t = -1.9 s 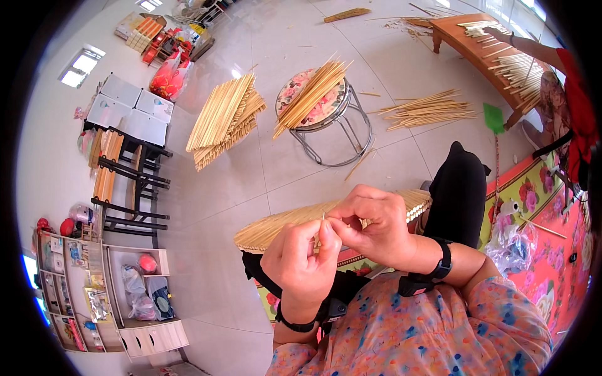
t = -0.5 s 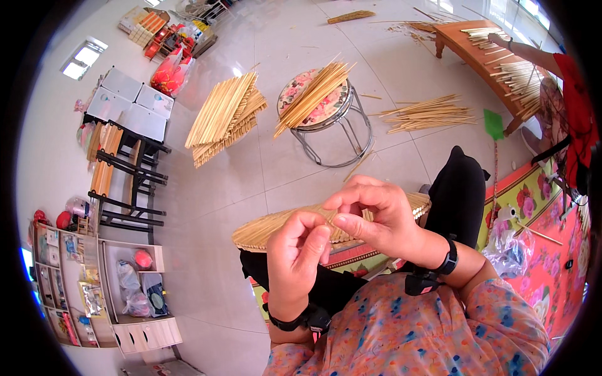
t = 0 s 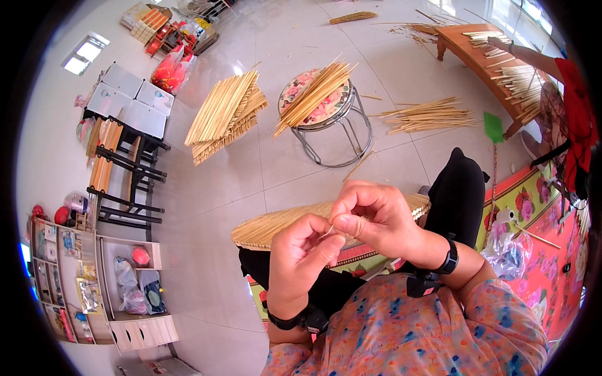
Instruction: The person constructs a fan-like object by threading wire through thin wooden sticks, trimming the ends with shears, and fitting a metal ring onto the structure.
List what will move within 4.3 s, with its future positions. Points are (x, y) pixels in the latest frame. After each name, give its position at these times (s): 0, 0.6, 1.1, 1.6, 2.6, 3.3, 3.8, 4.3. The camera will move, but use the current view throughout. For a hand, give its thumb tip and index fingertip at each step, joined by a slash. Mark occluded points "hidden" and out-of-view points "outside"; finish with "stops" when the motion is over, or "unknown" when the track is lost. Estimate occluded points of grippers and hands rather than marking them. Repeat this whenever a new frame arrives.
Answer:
round woven stalk mat: (310, 214) (310, 214) (310, 214) (310, 214) (299, 235) (305, 185) (316, 191) (305, 197)
needle with white thread: (328, 231) (329, 236) (333, 231) (244, 213) (178, 248) (177, 234) (207, 215) (241, 205)
left hand: (338, 235)/(334, 240) (327, 236)/(327, 241) (330, 223)/(318, 213) (245, 215)/(247, 204) (145, 243)/(153, 233) (187, 243)/(192, 235) (216, 226)/(220, 220) (250, 220)/(254, 216)
right hand: (337, 221)/(335, 219) (336, 210)/(324, 213) (339, 203)/(329, 210) (348, 170)/(343, 138) (331, 239)/(321, 207) (318, 157)/(320, 148) (344, 164)/(346, 155) (321, 179)/(322, 159)

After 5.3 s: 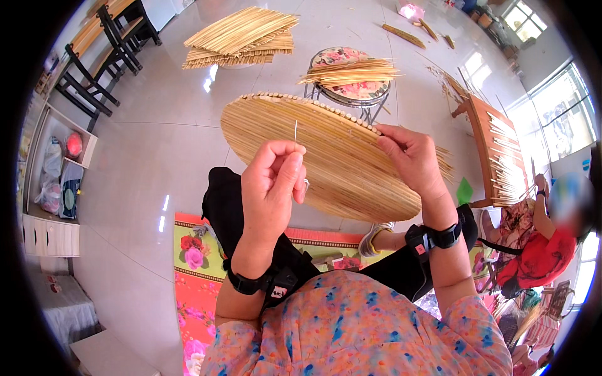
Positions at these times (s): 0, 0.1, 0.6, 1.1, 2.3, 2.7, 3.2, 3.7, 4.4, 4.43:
round woven stalk mat: (325, 158) (325, 158) (327, 163) (327, 148) (325, 143) (326, 144) (326, 146) (317, 158) stops
needle with white thread: (295, 133) (296, 133) (311, 146) (327, 142) (346, 142) (344, 144) (345, 147) (339, 162) (332, 166) (332, 165)
left hand: (299, 155)/(303, 154) (299, 156)/(303, 153) (312, 165)/(316, 163) (324, 163)/(328, 159) (340, 159)/(343, 154) (340, 160)/(343, 157) (342, 163)/(344, 163) (335, 177)/(337, 176) (325, 184)/(329, 179) (325, 184)/(330, 179)
right hand: (379, 141)/(378, 130) (381, 140)/(380, 130) (380, 150)/(372, 133) (373, 125)/(370, 119) (369, 132)/(367, 126) (367, 137)/(365, 130) (365, 141)/(364, 133) (365, 155)/(364, 146) (360, 162)/(352, 147) (361, 161)/(353, 146)

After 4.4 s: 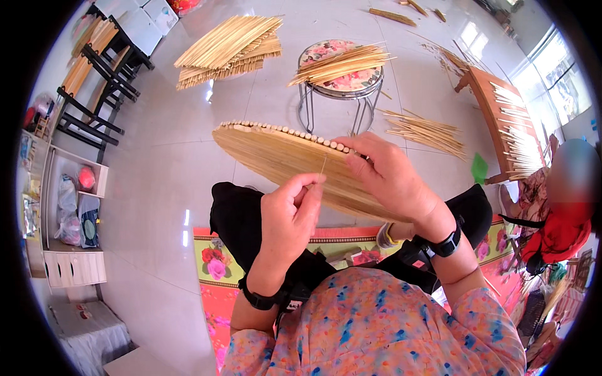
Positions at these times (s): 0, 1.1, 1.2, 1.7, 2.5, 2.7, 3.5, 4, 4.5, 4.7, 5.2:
round woven stalk mat: (306, 164) (341, 153) (347, 153) (350, 166) (346, 172) (356, 171) (385, 163) (393, 165) (395, 179) (399, 178) (417, 169)
needle with white thread: (323, 167) (216, 143) (212, 130) (226, 128) hidden hidden hidden hidden (382, 223) (315, 196) (140, 192)
left hand: (318, 187)/(323, 181) (221, 154)/(226, 154) (217, 149)/(219, 148) (221, 137)/(228, 140) (248, 153)/(253, 155) (294, 163)/(295, 161) (354, 211)/(354, 205) (345, 195)/(350, 199) (378, 209)/(380, 210) (293, 174)/(299, 174) (127, 200)/(130, 187)
right hand: (351, 159)/(342, 144) (388, 117)/(381, 106) (392, 120)/(384, 109) (396, 138)/(385, 126) (414, 127)/(420, 120) (415, 125)/(412, 134) (425, 119)/(426, 109) (429, 115)/(439, 113) (430, 121)/(427, 106) (444, 125)/(440, 106) (450, 156)/(456, 124)

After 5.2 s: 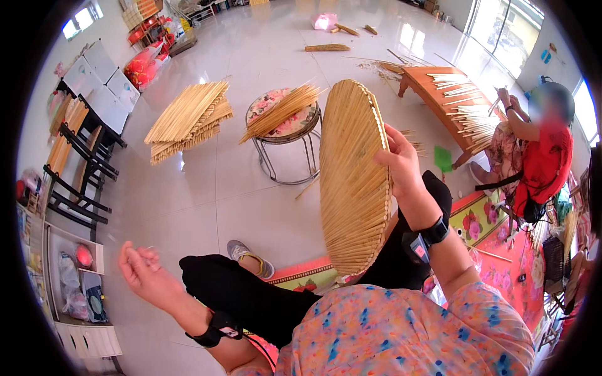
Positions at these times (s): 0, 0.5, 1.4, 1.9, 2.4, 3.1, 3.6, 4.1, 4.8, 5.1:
round woven stalk mat: (354, 179) (359, 187) (370, 191) (379, 193) (338, 204) (280, 206) (274, 202) (255, 214) (275, 189) (281, 189)
needle with white thread: (136, 246) (205, 213) (191, 214) (190, 226) (188, 232) (261, 231) (266, 220) (289, 185) (212, 232) hidden
left hand: (127, 252)/(128, 243) (209, 227)/(211, 218) (202, 227)/(201, 215) (200, 238)/(198, 224) (203, 246)/(206, 237) (258, 233)/(259, 232) (264, 223)/(264, 225) (291, 197)/(285, 197) (201, 231)/(198, 230) (212, 304)/(213, 307)
right hand: (376, 157)/(377, 127) (394, 193)/(393, 154) (411, 242)/(416, 187) (420, 246)/(429, 193) (404, 279)/(405, 224) (312, 193)/(287, 165) (321, 200)/(292, 174) (319, 187)/(295, 165) (303, 139)/(304, 131) (315, 145)/(315, 132)

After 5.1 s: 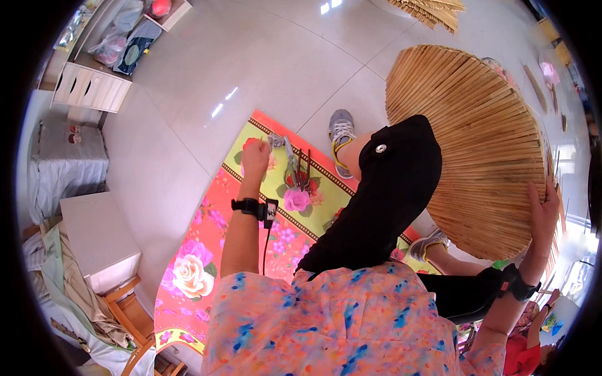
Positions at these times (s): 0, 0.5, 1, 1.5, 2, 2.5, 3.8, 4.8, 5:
round woven stalk mat: (468, 153) (476, 154) (510, 143) (512, 134) (521, 160) (514, 178) (171, 167) hidden hidden
left hand: (268, 144)/(264, 147) (277, 171)/(276, 171) (271, 144)/(271, 146) (277, 162)/(273, 159) (279, 144)/(275, 135) (439, 96)/(474, 41) (167, 192)/(162, 191) (310, 113)/(309, 95) (386, 62)/(380, 42)
right hand: (531, 184)/(536, 174) (536, 196)/(540, 181) (537, 150)/(539, 139) (530, 120)/(533, 112) (529, 116)/(529, 106) (528, 169)/(537, 148) (571, 205)/(569, 204) (410, 321)/(415, 315) (379, 312)/(381, 310)

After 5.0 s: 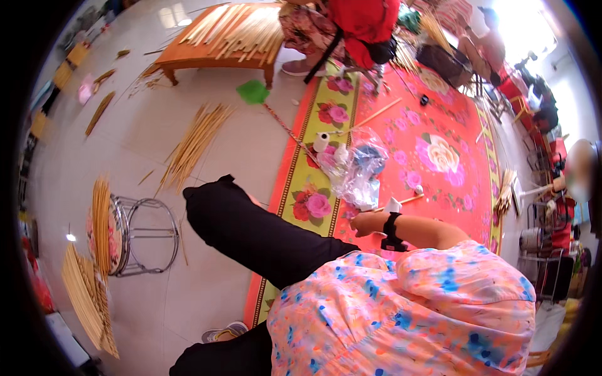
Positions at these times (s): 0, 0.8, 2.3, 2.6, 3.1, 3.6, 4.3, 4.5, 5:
white cloth: (392, 206) (392, 206) (350, 231) (336, 210) (203, 233) (195, 322) (225, 298) (218, 298) (220, 289)
left hand: outside (169, 315)/(164, 314) (154, 343)/(146, 337) (158, 348)/(147, 340) (230, 321)/(182, 292) (200, 310)/(205, 304) (223, 301)/(218, 300) (221, 303)/(214, 300) (240, 292)/(232, 285)
right hand: (357, 236)/(356, 231) (372, 244)/(381, 241) (349, 230)/(348, 229) (333, 211)/(332, 207) (193, 207)/(177, 211) (220, 284)/(228, 275) (232, 274)/(236, 268) (230, 275)/(232, 270) (228, 277)/(232, 272)

